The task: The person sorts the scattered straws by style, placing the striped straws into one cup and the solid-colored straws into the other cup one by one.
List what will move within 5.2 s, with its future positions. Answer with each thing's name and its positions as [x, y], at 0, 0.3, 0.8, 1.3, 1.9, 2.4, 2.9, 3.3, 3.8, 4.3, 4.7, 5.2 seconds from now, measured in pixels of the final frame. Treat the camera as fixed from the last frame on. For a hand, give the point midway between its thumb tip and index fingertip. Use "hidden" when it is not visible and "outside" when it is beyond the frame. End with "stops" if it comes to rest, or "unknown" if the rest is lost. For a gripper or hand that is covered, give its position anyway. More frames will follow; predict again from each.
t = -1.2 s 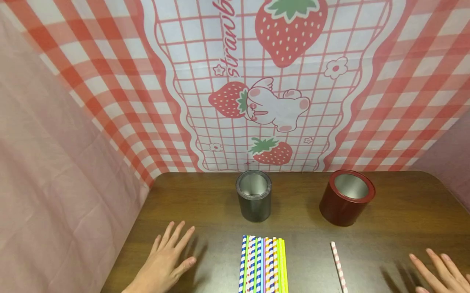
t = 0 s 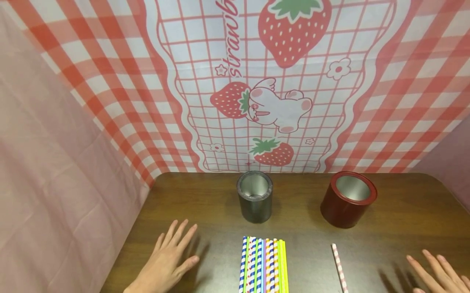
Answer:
left hand: [203, 239] [207, 234] [214, 223] [222, 215] [237, 205] [248, 194] [253, 187] [255, 184] [255, 185] [257, 185] stops
right hand: [413, 275] [405, 268] [392, 276] [386, 270] [373, 267] [357, 259] [352, 256] [345, 257] [338, 259] stops

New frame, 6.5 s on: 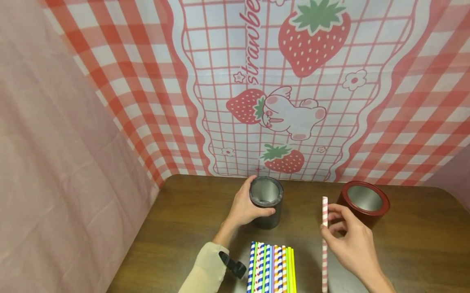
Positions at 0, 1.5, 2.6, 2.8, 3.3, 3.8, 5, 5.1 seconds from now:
pink and white striped straw: [325, 244] [311, 171] [292, 175] [287, 179] [282, 185] [279, 189] [276, 195] [277, 194]
right hand: [328, 217] [323, 158] [302, 165] [297, 170] [290, 177] [286, 183] [287, 184] [289, 185]

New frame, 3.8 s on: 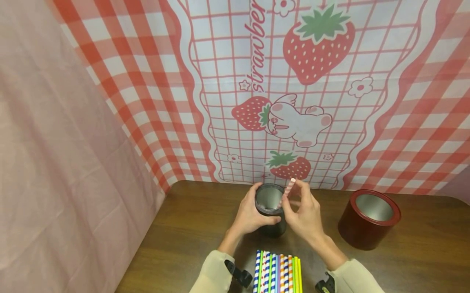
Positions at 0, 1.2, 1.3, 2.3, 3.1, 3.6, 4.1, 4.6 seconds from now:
thin yellow straw: [296, 278] [296, 278] [296, 278] [296, 278] [296, 278] [296, 278] [296, 278] [303, 286]
right hand: [291, 189] [293, 191] [295, 192] [296, 228] [297, 253] [298, 260] [298, 265] [298, 268]

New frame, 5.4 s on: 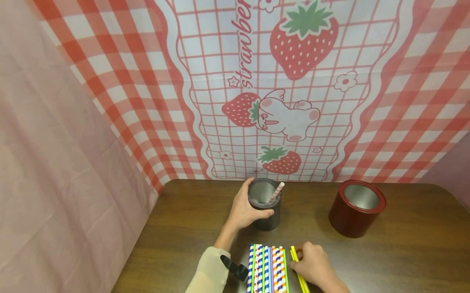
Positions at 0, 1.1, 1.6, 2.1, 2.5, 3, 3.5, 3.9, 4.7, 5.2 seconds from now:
thick yellow straw: [301, 273] [303, 267] [299, 252] [299, 212] [304, 193] [301, 182] [292, 185] [283, 188] [274, 195] [274, 194]
right hand: [298, 259] [299, 243] [301, 214] [319, 182] [330, 170] [326, 164] [313, 168] [300, 174] [290, 182] [289, 206]

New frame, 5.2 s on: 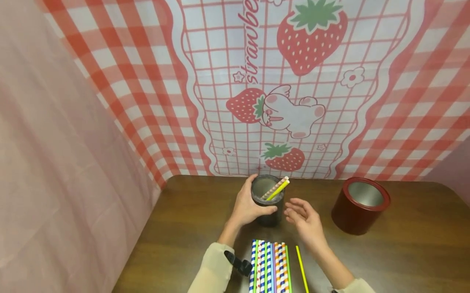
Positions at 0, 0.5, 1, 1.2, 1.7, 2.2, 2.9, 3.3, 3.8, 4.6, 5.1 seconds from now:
orange and white striped straw: [285, 269] [285, 269] [285, 269] [287, 272] [285, 272] [291, 273] [290, 266] [294, 254] [290, 238] [283, 219] [278, 206]
right hand: [293, 203] [293, 242] [291, 256] [289, 256] [288, 258] [290, 261] [290, 251] [295, 232] [293, 208] [290, 191] [288, 178]

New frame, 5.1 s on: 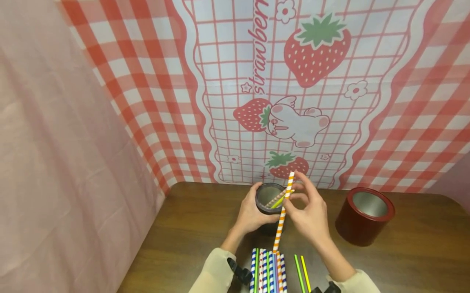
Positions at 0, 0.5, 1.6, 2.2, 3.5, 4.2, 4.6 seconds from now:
orange and white striped straw: [283, 212] [290, 179] [284, 186] [281, 194] stops
right hand: [293, 185] [304, 159] [292, 174] [300, 175] [289, 258] [286, 271] [285, 272]

